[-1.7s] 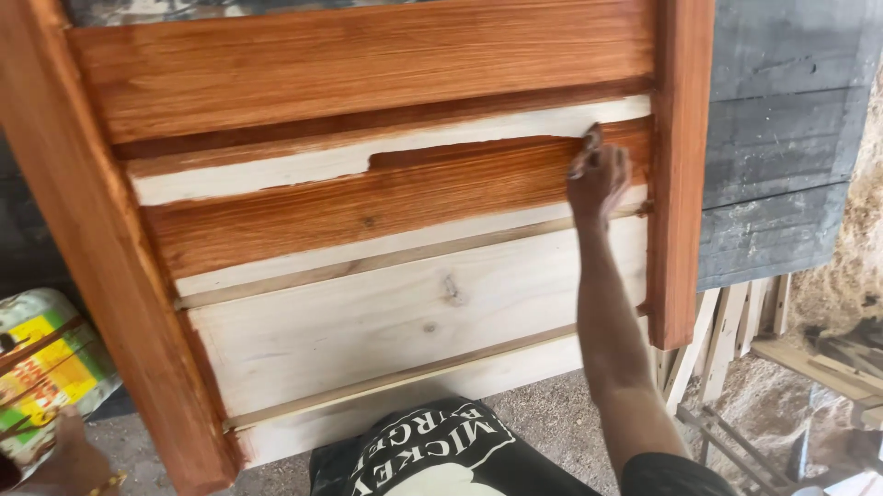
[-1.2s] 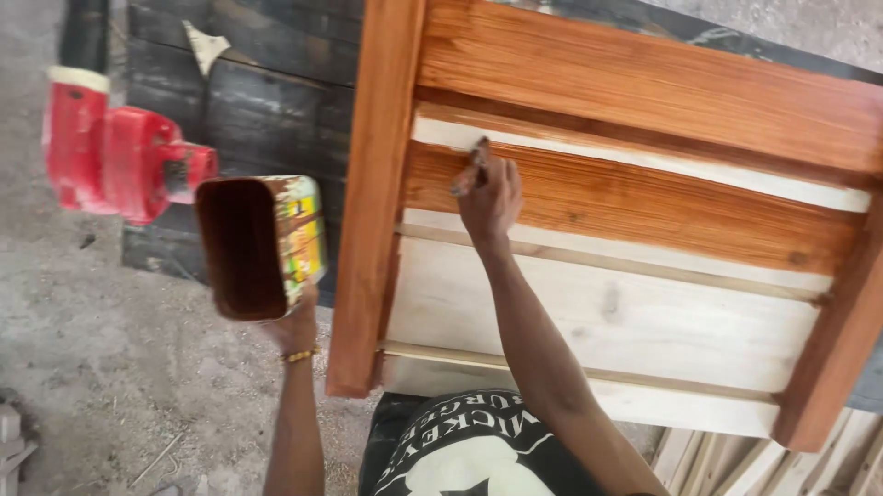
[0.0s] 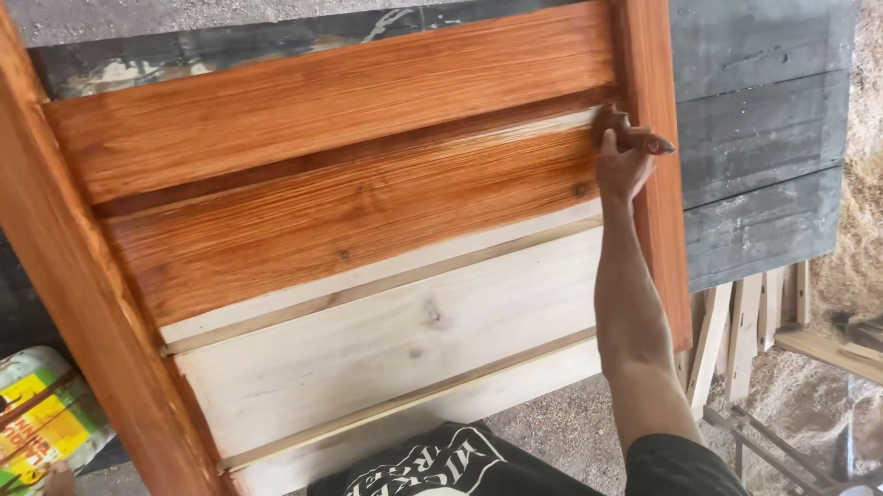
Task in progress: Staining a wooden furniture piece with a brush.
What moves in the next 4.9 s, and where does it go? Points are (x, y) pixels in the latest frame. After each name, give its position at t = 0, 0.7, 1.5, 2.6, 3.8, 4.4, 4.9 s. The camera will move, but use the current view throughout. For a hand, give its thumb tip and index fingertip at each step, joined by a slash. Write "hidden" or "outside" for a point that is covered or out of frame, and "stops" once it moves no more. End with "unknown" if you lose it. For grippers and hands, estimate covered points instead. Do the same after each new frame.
brown paintbrush: (629, 135) (480, 149) (126, 240) (246, 388) outside (147, 487) (308, 303)
plastic stain container with yellow-green label: (30, 420) (25, 454) (1, 471) outside outside outside outside
left hand: (122, 435)/(85, 429) (108, 450)/(66, 449) (93, 462)/outside outside outside outside outside
right hand: (608, 135)/(622, 135) (485, 140)/(490, 157) (93, 244)/(120, 234) (216, 398)/(234, 376) outside (137, 494)/(132, 490) (302, 321)/(310, 314)

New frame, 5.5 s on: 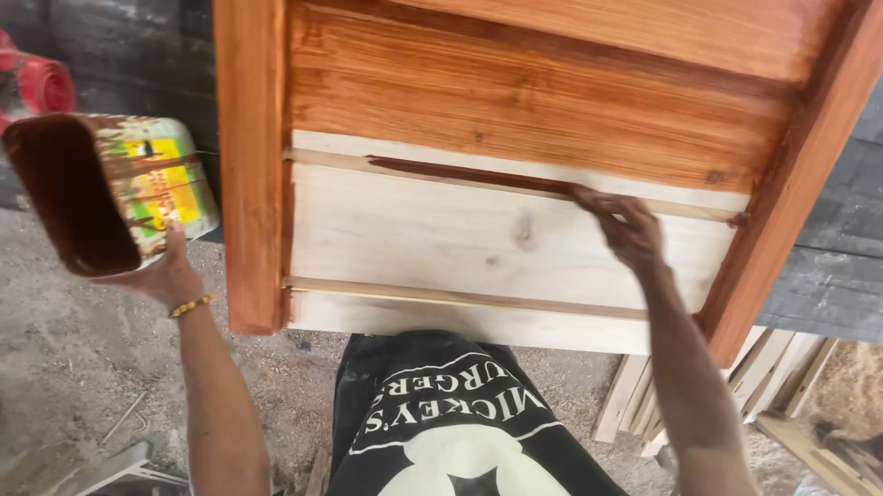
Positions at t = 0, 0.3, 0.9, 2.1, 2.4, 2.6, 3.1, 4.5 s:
brown paintbrush: (596, 203) (733, 204) (325, 180) (565, 219) (703, 243) (720, 266) (720, 253) (708, 225)
plastic stain container with yellow-green label: (110, 193) (118, 198) (120, 196) (115, 197) (140, 216) (154, 206) (152, 210) hidden
left hand: (169, 238)/(73, 262) (174, 232)/(84, 248) (184, 230)/(86, 260) (181, 235)/(112, 237) (151, 247)/(59, 251) (145, 226)/(47, 220) (145, 211)/(53, 197) unknown
right hand: (595, 213)/(590, 203) (704, 212)/(701, 206) (324, 185)/(319, 181) (561, 224)/(557, 225) (692, 243)/(698, 240) (721, 253)/(737, 254) (721, 240)/(730, 245) (676, 208)/(692, 223)

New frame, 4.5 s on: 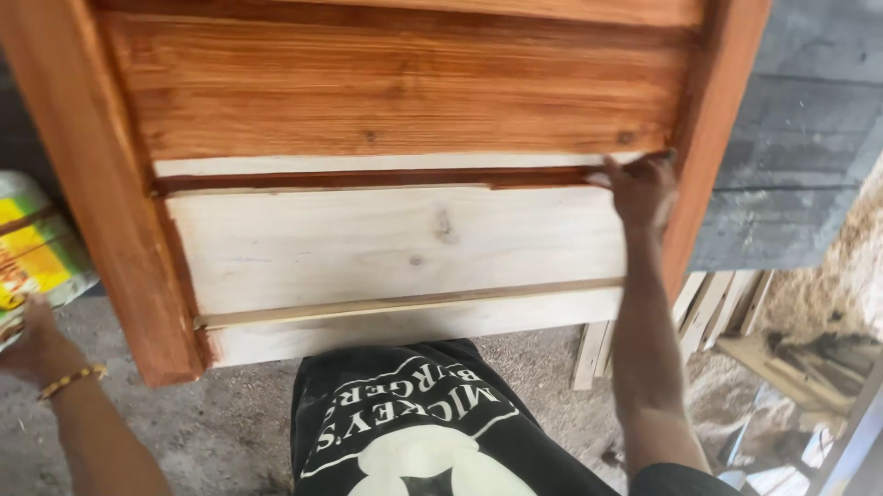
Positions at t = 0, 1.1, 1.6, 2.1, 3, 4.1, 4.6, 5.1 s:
brown paintbrush: (628, 171) (118, 173) (261, 151) (202, 184) (140, 185) (615, 172) (610, 161) (182, 177)
right hand: (594, 159)/(613, 172) (95, 162)/(115, 170) (231, 154)/(260, 158) (182, 184)/(191, 160) (131, 179)/(154, 169) (594, 164)/(606, 164) (610, 145)/(606, 164) (177, 168)/(196, 176)

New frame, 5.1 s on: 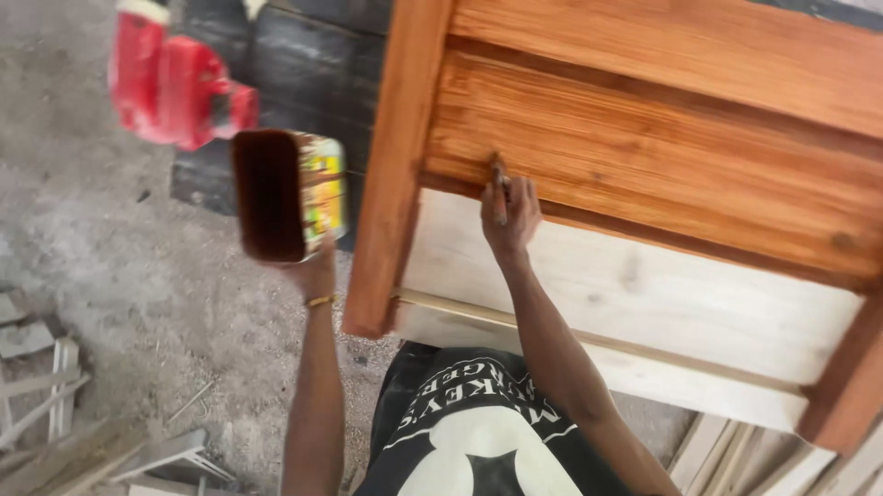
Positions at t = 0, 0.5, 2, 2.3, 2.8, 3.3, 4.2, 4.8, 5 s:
brown paintbrush: (498, 189) (449, 170) (795, 354) (841, 431) (648, 470) (682, 463) (684, 392) (740, 350) (805, 378)
plastic stain container with yellow-green label: (288, 196) (280, 192) hidden (577, 382) (588, 486) (569, 472) (458, 356) (331, 254) (324, 243)
left hand: (327, 226)/(250, 234) (321, 231)/(241, 238) (598, 211)/(588, 157) (571, 409)/(566, 365) (550, 488)/(576, 463) (535, 478)/(563, 448) (446, 401)/(402, 363) (349, 285)/(285, 286) (345, 279)/(282, 278)
right hand: (498, 182)/(510, 191) (426, 161)/(442, 166) (798, 354)/(808, 350) (818, 424)/(827, 411) (634, 458)/(643, 453) (645, 455)/(658, 448) (675, 388)/(681, 373) (722, 338)/(735, 340) (782, 361)/(793, 367)

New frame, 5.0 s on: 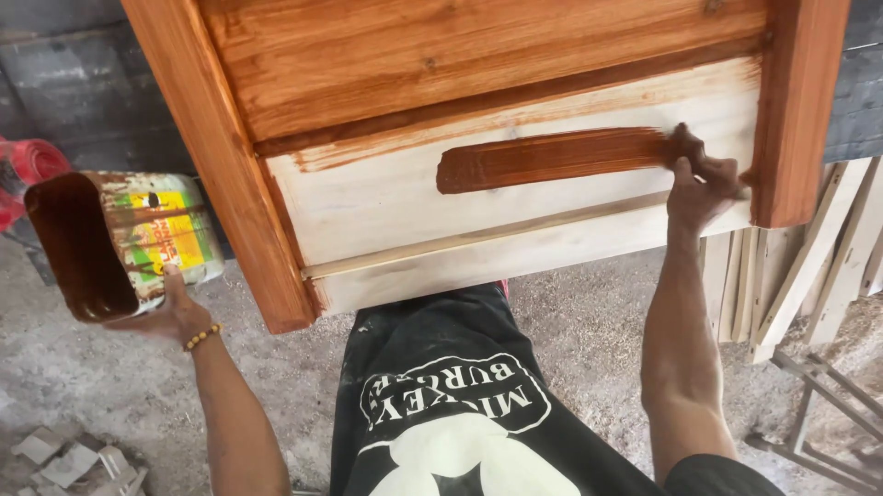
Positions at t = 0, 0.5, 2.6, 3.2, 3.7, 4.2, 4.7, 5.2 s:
brown paintbrush: (704, 164) (384, 229) (731, 173) (482, 235) (350, 231) (551, 193) (781, 162) (736, 168)
plastic stain container with yellow-green label: (121, 244) (141, 232) (169, 242) (158, 239) (146, 228) (148, 235) (186, 245) (182, 250)
left hand: (169, 270)/(93, 295) (200, 262)/(108, 294) (186, 296)/(130, 288) (210, 263)/(168, 257) (207, 260)/(114, 281) (210, 263)/(191, 262) (206, 279)/(151, 267) (204, 275)/(168, 268)
right hand: (676, 158)/(689, 158) (392, 227)/(401, 229) (748, 156)/(746, 164) (487, 233)/(492, 222) (327, 230)/(346, 229) (528, 190)/(543, 190) (772, 161)/(789, 139) (748, 152)/(748, 161)

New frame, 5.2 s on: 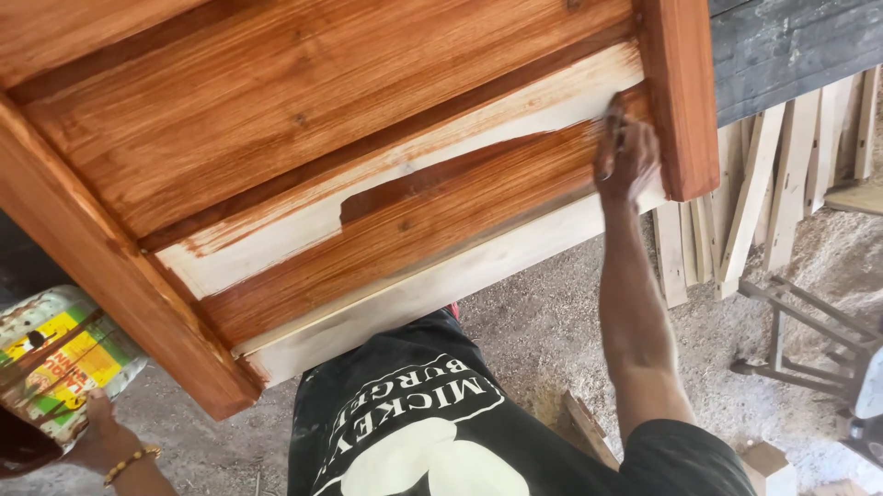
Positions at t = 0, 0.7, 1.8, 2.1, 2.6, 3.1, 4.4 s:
brown paintbrush: (611, 135) (216, 302) (567, 125) (678, 77) (637, 75) (325, 188) (635, 85)
plastic stain container with yellow-green label: (58, 375) (22, 369) (55, 363) (82, 349) (83, 352) (66, 343) (84, 351)
left hand: (93, 392)/(49, 397) (111, 368)/(6, 432) (104, 384)/(68, 382) (104, 383)/(49, 400) (112, 381)/(59, 392) (144, 344)/(86, 368) (114, 377)/(65, 386)
right hand: (617, 118)/(621, 126) (214, 295)/(218, 292) (541, 127)/(560, 126) (651, 69)/(670, 67) (639, 53)/(639, 66) (321, 185)/(333, 187) (610, 77)/(628, 79)

